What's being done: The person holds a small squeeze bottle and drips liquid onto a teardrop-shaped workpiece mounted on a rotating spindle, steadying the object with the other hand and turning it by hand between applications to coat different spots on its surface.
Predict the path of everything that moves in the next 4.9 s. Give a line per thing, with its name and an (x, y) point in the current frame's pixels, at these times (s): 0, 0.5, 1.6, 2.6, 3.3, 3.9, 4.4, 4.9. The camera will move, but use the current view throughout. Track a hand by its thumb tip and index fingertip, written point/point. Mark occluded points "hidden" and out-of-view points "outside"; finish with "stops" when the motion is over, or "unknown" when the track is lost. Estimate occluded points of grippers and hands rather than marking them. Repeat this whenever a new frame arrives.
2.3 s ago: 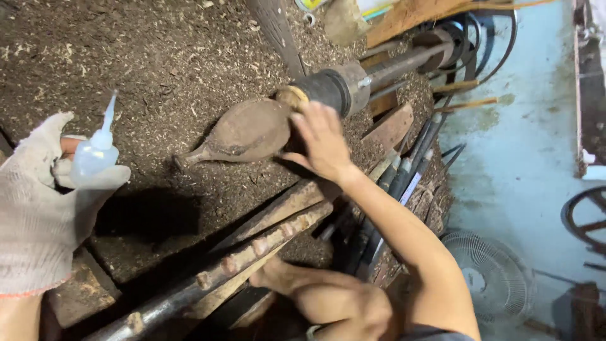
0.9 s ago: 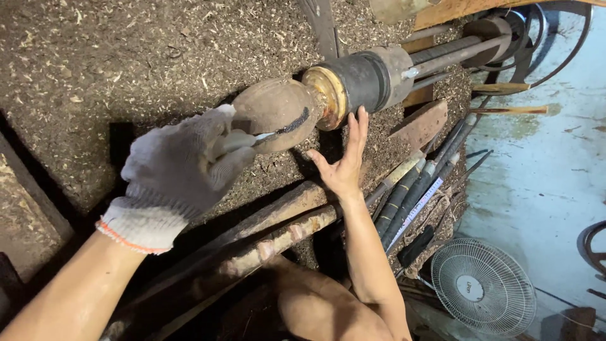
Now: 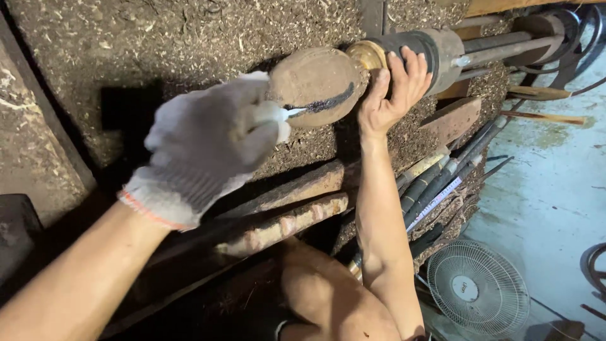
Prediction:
small translucent squeeze bottle: (268, 115) (229, 111) (234, 110) (251, 110) (238, 114) (199, 124) (152, 93) (139, 83)
teardrop-shaped wooden workpiece: (314, 87) (301, 89) (262, 93) (267, 86) (249, 94) stops
black and brass lathe chuck with spindle: (407, 63) (410, 58) (392, 59) (392, 56) (393, 71) stops
left hand: (275, 119)/(258, 118) (250, 124)/(220, 90) (245, 115)/(227, 114) (265, 120)/(242, 99) (257, 124)/(236, 105) (219, 126)/(196, 120) (176, 97)/(149, 69) (165, 86)/(115, 36)
right hand: (385, 69)/(390, 55) (374, 39)/(375, 32) (364, 42)/(357, 36) (362, 41)/(358, 34) (457, 93)/(437, 88) (218, 194)/(193, 189) (168, 195)/(152, 176) (265, 173)/(278, 164)

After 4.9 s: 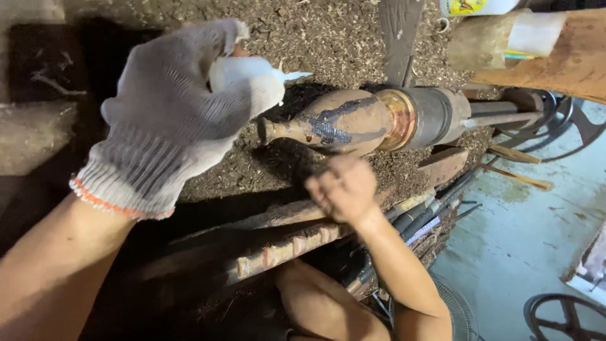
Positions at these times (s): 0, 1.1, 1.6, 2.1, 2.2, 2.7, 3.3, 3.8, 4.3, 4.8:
small translucent squeeze bottle: (244, 74) (230, 110) (228, 110) (202, 96) (216, 102) (312, 141) (278, 130) (63, 138) (253, 73) (245, 139)
teardrop-shaped wooden workpiece: (341, 121) (328, 113) (334, 111) (339, 113) (342, 119) (360, 132) (349, 124) (348, 79) (350, 95) (356, 72)
black and brass lathe chuck with spindle: (426, 117) (426, 117) (426, 117) (426, 117) (426, 117) (426, 117) (433, 119) (447, 99) (460, 106) (460, 100)
left hand: (270, 83)/(237, 26) (234, 98)/(214, 96) (240, 124)/(220, 84) (236, 109)/(217, 89) (241, 113)/(225, 92) (320, 154)/(296, 153) (301, 142)/(276, 111) (84, 151)/(61, 113) (267, 106)/(249, 17) (256, 161)/(225, 92)
right hand: (299, 180)/(313, 175) (338, 102)/(341, 89) (318, 124)/(333, 100) (302, 186)/(314, 156) (321, 154)/(374, 124) (365, 172)/(409, 151) (387, 153)/(442, 109) (329, 174)/(359, 153) (383, 103)/(431, 68) (403, 85)/(420, 39)

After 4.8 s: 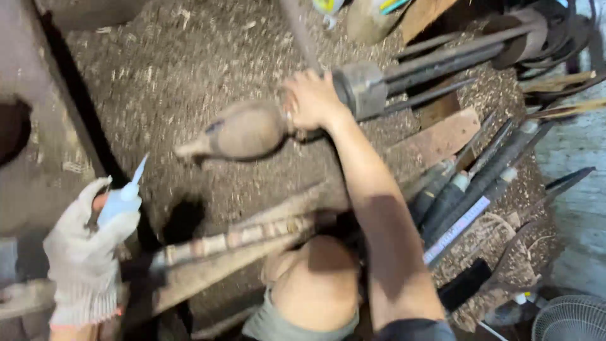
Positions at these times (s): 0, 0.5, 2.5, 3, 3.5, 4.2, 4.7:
small translucent squeeze bottle: (119, 206) (154, 224) (216, 170) (215, 171) (133, 149) (60, 148) (100, 148)
teardrop-shaped wooden workpiece: (243, 131) (237, 148) hidden hidden (244, 154) stops
black and brass lathe chuck with spindle: (336, 96) (324, 115) hidden hidden (313, 122) stops
left hand: (121, 214)/(101, 188) (162, 227)/(141, 204) (231, 170)/(209, 149) (229, 171)/(209, 153) (147, 156)/(125, 133) (70, 147)/(24, 122) (108, 150)/(80, 132)
right hand: (285, 116)/(276, 84) (284, 127)/(285, 111) unknown

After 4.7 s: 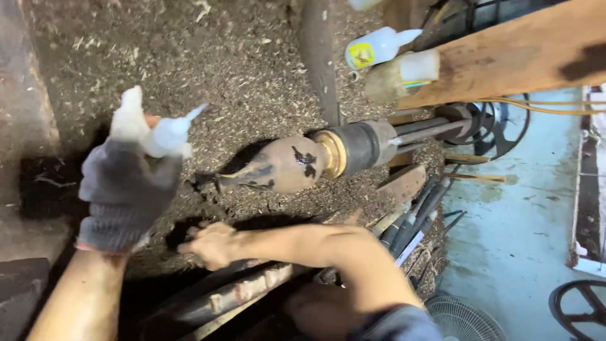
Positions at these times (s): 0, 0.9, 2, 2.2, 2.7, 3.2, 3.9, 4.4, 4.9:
small translucent squeeze bottle: (168, 136) (161, 128) (140, 129) (158, 124) (157, 131) (161, 136) (207, 185) (281, 199) (314, 176)
teardrop-shaped wooden workpiece: (282, 165) (279, 163) (269, 163) (263, 164) (279, 162) (276, 165) (275, 166) (315, 160) (315, 160)
black and brass lathe chuck with spindle: (355, 148) (355, 148) (355, 148) (355, 148) (355, 148) (355, 148) (354, 148) (382, 154) (382, 154)
left hand: (176, 141)/(143, 110) (182, 144)/(129, 85) (167, 139)/(131, 111) (179, 133)/(132, 78) (180, 142)/(128, 87) (183, 146)/(144, 101) (225, 194)/(182, 143) (296, 204)/(271, 167) (324, 181)/(311, 150)
right hand: (207, 257)/(195, 250) (291, 175)/(309, 147) (278, 171)/(289, 147) (278, 168)/(289, 140) (250, 207)/(252, 170) (282, 186)/(303, 136) (294, 199)/(328, 164) (335, 205)/(365, 173) (349, 195)/(377, 176)

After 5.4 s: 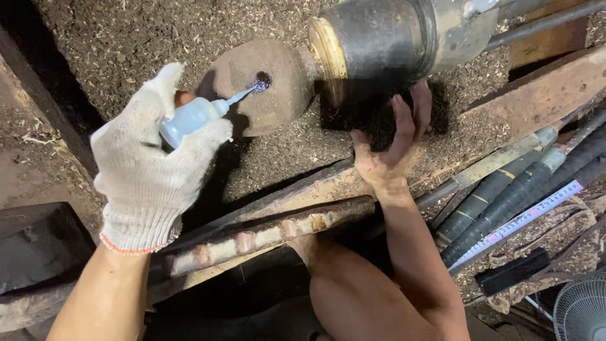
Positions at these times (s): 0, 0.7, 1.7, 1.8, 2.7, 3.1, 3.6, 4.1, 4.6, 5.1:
small translucent squeeze bottle: (192, 120) (168, 124) (202, 135) (209, 134) (211, 132) (197, 138) (188, 146) (100, 136) outside outside
left hand: (224, 122)/(175, 63) (199, 125)/(150, 71) (236, 134)/(192, 83) (239, 133)/(197, 83) (245, 132)/(203, 82) (226, 142)/(185, 95) (221, 148)/(178, 102) (127, 151)/(76, 103) outside (1, 102)/outside
right hand: (355, 132)/(399, 98) (353, 126)/(392, 94) (349, 128)/(384, 95) (350, 128)/(385, 95) (315, 150)/(318, 139) (314, 153)/(316, 140) (314, 153)/(316, 141) (300, 180)/(298, 165) (255, 196)/(243, 193) (268, 194)/(265, 188)

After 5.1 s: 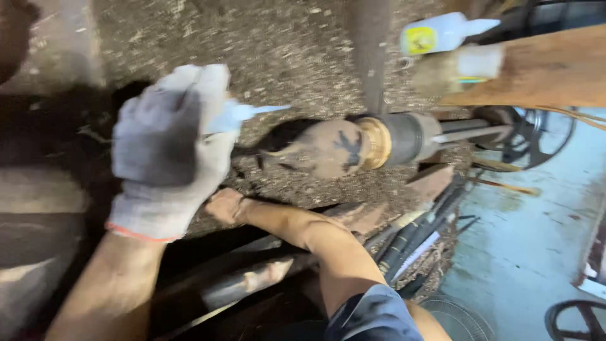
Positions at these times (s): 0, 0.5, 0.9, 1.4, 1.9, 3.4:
small translucent squeeze bottle: (225, 116) (180, 90) (204, 99) (184, 109) (175, 107) (268, 161)
teardrop-shaped wooden workpiece: (324, 149) (324, 149) (310, 148) (303, 146) (320, 153) (304, 146)
black and brass lathe chuck with spindle: (402, 138) (402, 138) (402, 138) (402, 138) (402, 138) (388, 142)
left hand: (242, 110)/(222, 78) (194, 96)/(170, 83) (213, 119)/(185, 99) (207, 115)/(189, 73) (194, 114)/(182, 105) (277, 179)/(274, 139)
right hand: (223, 220)/(217, 214) (318, 189)/(333, 182) (333, 151)/(348, 139) (302, 169)/(325, 148) (321, 198)/(366, 161) (315, 191)/(360, 163)

